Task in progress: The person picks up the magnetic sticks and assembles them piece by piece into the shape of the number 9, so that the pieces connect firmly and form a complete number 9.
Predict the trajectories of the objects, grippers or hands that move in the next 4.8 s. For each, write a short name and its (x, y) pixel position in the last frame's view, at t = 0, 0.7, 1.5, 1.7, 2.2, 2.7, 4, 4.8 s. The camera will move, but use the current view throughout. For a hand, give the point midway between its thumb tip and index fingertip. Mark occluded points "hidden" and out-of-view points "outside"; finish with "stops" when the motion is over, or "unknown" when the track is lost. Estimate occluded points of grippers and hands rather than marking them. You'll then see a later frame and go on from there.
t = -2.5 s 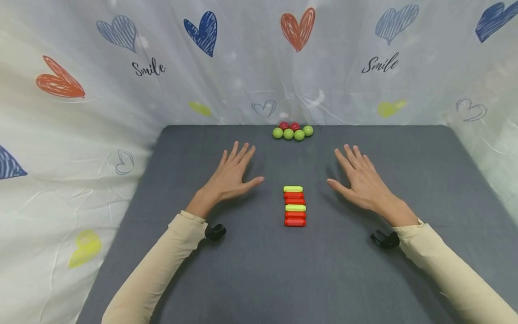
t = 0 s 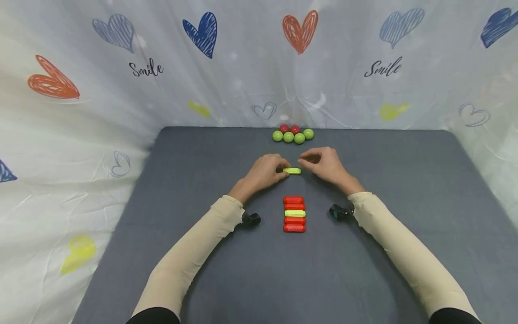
green magnetic ball: (308, 134) (308, 134) (316, 139) (316, 145) (308, 162) (308, 166) stops
left hand: (288, 171) (287, 171) (287, 171) (288, 170) (287, 168) (288, 166) (291, 169) (284, 153)
right hand: (298, 159) (307, 134) (313, 139) (313, 145) (306, 162) stops

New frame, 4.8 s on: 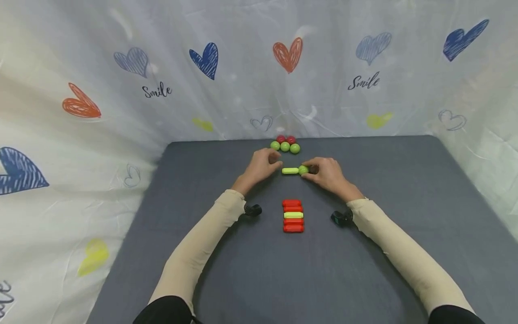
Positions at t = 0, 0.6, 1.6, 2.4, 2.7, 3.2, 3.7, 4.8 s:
green magnetic ball: (275, 146) (275, 146) (275, 167) stops
red magnetic stick: (291, 203) (291, 203) (291, 203) (291, 203) (291, 203) (291, 203) (291, 203) (283, 187)
left hand: (280, 160) (277, 144) (275, 166) (276, 168) (276, 168) (277, 160) (285, 178) (282, 188)

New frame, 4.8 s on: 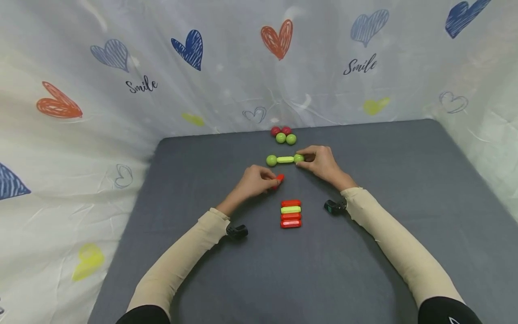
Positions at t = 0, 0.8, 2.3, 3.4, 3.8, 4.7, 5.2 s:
red magnetic stick: (278, 180) (271, 173) stops
red magnetic ball: (275, 131) (275, 131) (277, 131) (249, 143) (257, 172) (264, 188) (266, 188)
left hand: (277, 182) (269, 172) (276, 129) (250, 142) (258, 173) (265, 187) (266, 189)
right hand: (295, 159) (295, 159) (296, 159) (295, 159) (295, 159) (276, 175) (266, 179)

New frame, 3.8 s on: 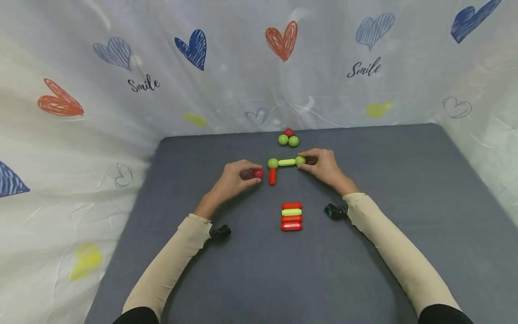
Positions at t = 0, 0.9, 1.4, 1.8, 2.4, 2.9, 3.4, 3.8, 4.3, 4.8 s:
red magnetic ball: (258, 174) (265, 190) (267, 190) (268, 190) (269, 188) stops
left hand: (259, 175) (266, 190) (267, 191) (268, 191) (270, 189) stops
right hand: (297, 161) (278, 177) (268, 181) (269, 181) (269, 180) (269, 179) (270, 180) (285, 190) (289, 205) (288, 206)

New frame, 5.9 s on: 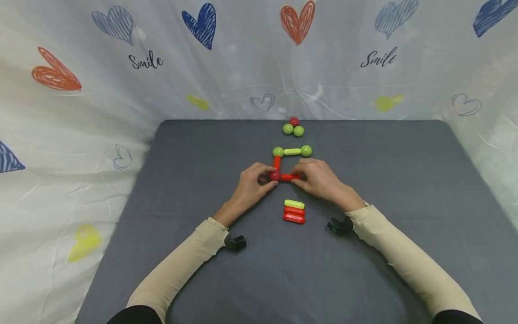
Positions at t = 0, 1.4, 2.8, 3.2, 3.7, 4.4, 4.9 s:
yellow-green magnetic stick: (295, 204) (295, 204) (294, 203) (296, 204) (304, 199) (307, 160) (306, 159)
left hand: (274, 177) (274, 176) (274, 175) (274, 148) (281, 148) stops
right hand: (289, 180) (295, 177) (293, 206) (296, 207) (303, 202) (306, 163) (305, 161)

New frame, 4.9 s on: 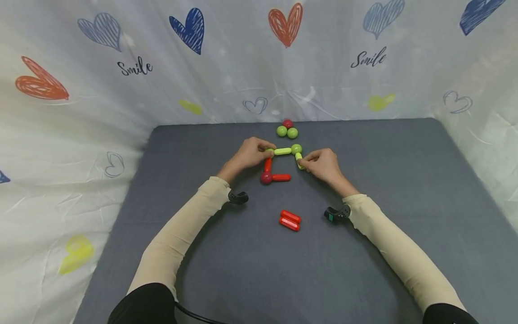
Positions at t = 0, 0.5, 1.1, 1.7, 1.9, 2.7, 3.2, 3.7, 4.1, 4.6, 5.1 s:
green magnetic ball: (292, 133) (292, 133) (292, 133) (292, 133) (292, 133) (290, 133) (297, 134) (300, 173) (296, 177) stops
left hand: (274, 151) (266, 161) (268, 180) stops
right hand: (299, 163) (298, 163) (297, 164) (296, 164) (300, 156) (289, 132) (294, 134) (298, 172) (294, 177) (293, 176) (296, 163)

